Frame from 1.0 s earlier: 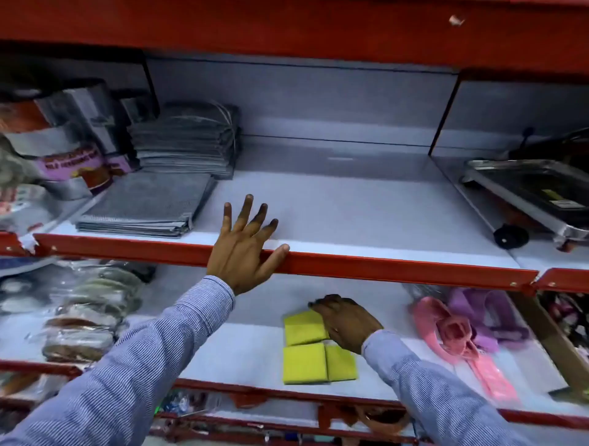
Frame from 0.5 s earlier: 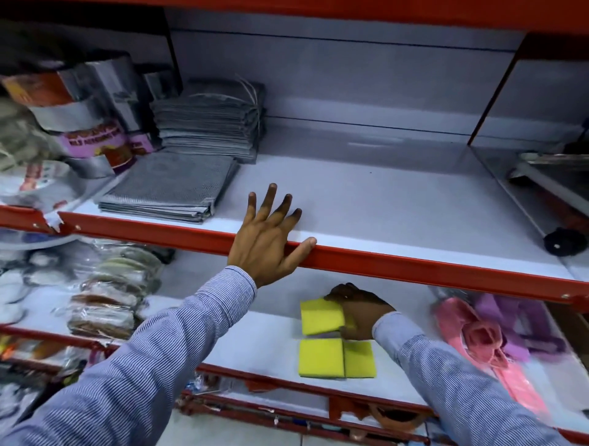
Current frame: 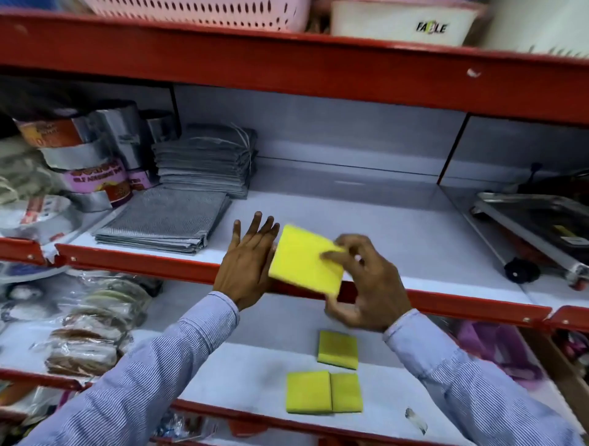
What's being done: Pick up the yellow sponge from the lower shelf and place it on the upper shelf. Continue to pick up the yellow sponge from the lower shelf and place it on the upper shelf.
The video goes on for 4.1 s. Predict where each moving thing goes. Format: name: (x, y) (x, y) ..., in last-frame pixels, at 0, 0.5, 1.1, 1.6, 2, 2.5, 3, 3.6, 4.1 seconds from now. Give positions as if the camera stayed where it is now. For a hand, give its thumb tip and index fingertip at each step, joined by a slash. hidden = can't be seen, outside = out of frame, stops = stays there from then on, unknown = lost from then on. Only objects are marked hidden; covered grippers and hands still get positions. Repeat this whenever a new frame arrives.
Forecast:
yellow sponge: (306, 260) (305, 247) stops
yellow sponge: (308, 392) (308, 392) (307, 382) (352, 218) (358, 244) stops
yellow sponge: (346, 392) (346, 392) (346, 392) (346, 392) (346, 392) (336, 386) (335, 336) (386, 259) (383, 260)
left hand: (274, 254)/(275, 225) (263, 250)/(254, 216) (262, 254)/(255, 220) (261, 255)/(253, 219) (262, 256)/(254, 221) stops
right hand: (329, 292)/(325, 256) (330, 276)/(326, 266) (329, 403)/(309, 358) (349, 247)/(366, 220) (366, 275)/(367, 265) (348, 408)/(329, 365) (333, 355)/(330, 310) (392, 242)/(397, 249) (342, 349)/(335, 331)

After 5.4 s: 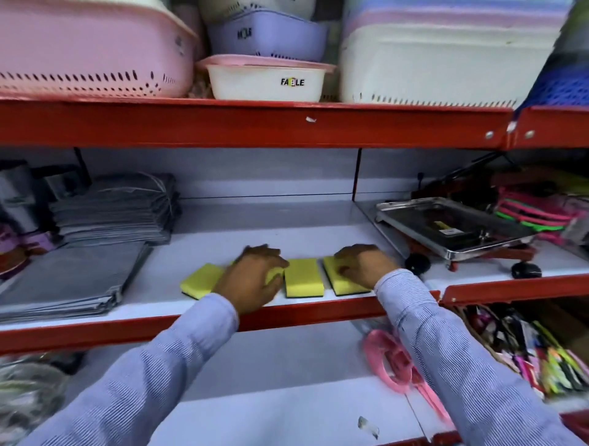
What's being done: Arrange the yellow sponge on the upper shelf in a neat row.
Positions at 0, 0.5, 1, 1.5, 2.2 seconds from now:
yellow sponge: (204, 281) (204, 281) (204, 281) (204, 281) (214, 292)
yellow sponge: (267, 274) (250, 261) (264, 275) (277, 288) (276, 287)
yellow sponge: (344, 275) (346, 282) (342, 282) (340, 284) (337, 287)
left hand: (282, 275)/(287, 263) (308, 289)/(313, 274) (272, 255)/(266, 239) (282, 291)/(288, 272) (216, 284)/(225, 266)
right hand: (342, 271)/(342, 268) (341, 284)/(338, 271) (344, 284)/(324, 267) stops

